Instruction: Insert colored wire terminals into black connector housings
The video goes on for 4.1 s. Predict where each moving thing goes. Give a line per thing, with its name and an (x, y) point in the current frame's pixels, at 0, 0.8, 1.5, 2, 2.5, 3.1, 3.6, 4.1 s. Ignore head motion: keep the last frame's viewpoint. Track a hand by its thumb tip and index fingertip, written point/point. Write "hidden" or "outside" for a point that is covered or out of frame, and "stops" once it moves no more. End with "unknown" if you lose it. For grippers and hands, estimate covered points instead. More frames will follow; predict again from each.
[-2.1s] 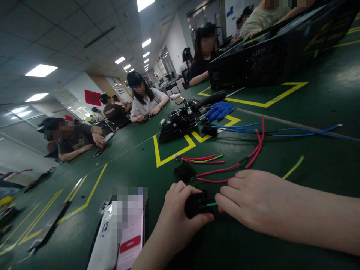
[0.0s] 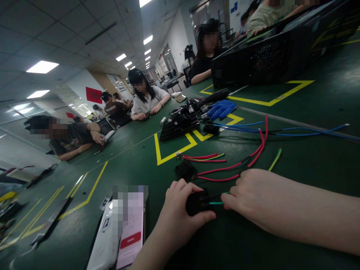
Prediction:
green and yellow wire: (250, 190) (260, 191) (257, 189) (255, 192) (254, 190) stops
right hand: (242, 206)/(237, 209) (226, 199)/(228, 205) (229, 200)/(231, 200) (240, 203)/(234, 208) unknown

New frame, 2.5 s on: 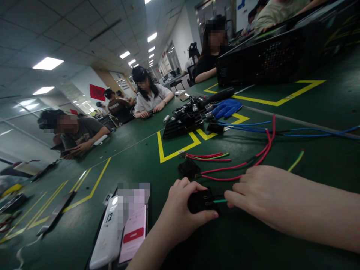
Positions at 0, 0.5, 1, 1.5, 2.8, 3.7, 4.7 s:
green and yellow wire: (260, 190) (258, 187) (257, 188) (257, 189) (258, 187) (255, 187) (255, 174)

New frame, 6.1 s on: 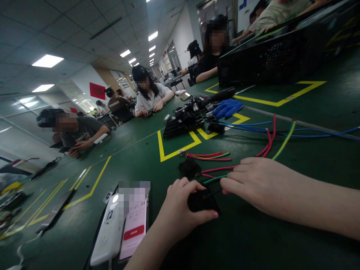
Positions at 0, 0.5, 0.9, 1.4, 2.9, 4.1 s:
black connector housing: (201, 201) (201, 201) (202, 201) (201, 202) (201, 201) (193, 189)
black wire: (218, 191) (222, 196) (219, 193) (221, 196) (213, 181) (230, 172)
black connector with blue wires: (217, 128) (217, 128) (217, 128) (217, 128) (217, 128) (204, 124)
left hand: (215, 216)/(205, 197) (215, 217)/(205, 196) (215, 217)/(204, 196) (216, 218)/(205, 197) (215, 217)/(203, 196) (195, 192)/(192, 179)
right hand: (230, 183)/(229, 191) (242, 195)/(233, 199) (232, 183)/(230, 194) (242, 196)/(233, 199) (228, 179)/(209, 174) (240, 124)/(235, 124)

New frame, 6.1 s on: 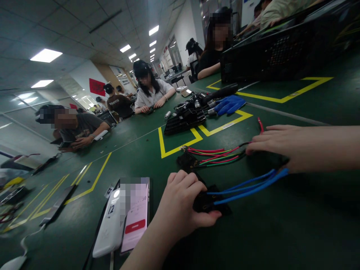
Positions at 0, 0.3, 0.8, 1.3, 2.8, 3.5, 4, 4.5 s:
left hand: (216, 216)/(206, 196) (217, 211)/(206, 193) (218, 212)/(206, 193) (217, 211)/(205, 191) (221, 212)/(207, 192) stops
right hand: (265, 164)/(248, 155) (255, 160)/(227, 142) (231, 191)/(230, 196) (233, 186)/(229, 189) (214, 187)/(225, 189) (219, 182)/(233, 189) (220, 178)/(222, 188) (223, 176)/(236, 183)

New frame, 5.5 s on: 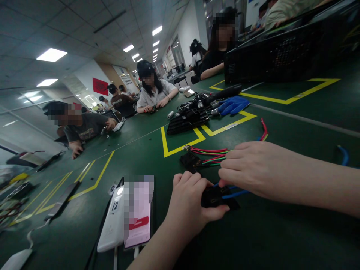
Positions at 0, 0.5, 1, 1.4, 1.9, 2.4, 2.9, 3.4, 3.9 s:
right hand: (227, 176)/(229, 186) (224, 176)/(232, 181) (228, 177)/(244, 184) (222, 178)/(230, 182) (223, 176)/(240, 183) (225, 175)/(241, 183) (223, 172)/(234, 178) (231, 176)/(245, 184) (226, 175)/(230, 185)

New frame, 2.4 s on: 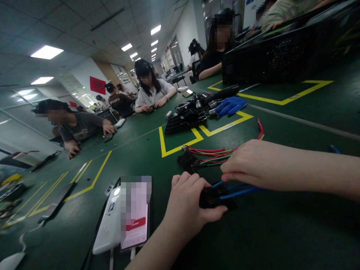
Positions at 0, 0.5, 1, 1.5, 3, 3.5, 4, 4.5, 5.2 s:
right hand: (222, 175)/(238, 182) (220, 172)/(231, 177) (228, 176)/(241, 183) (223, 174)/(227, 184) (226, 176)/(238, 181) (228, 178)/(230, 183) (229, 177)/(228, 182) (233, 171)/(243, 179) (226, 177)/(233, 186)

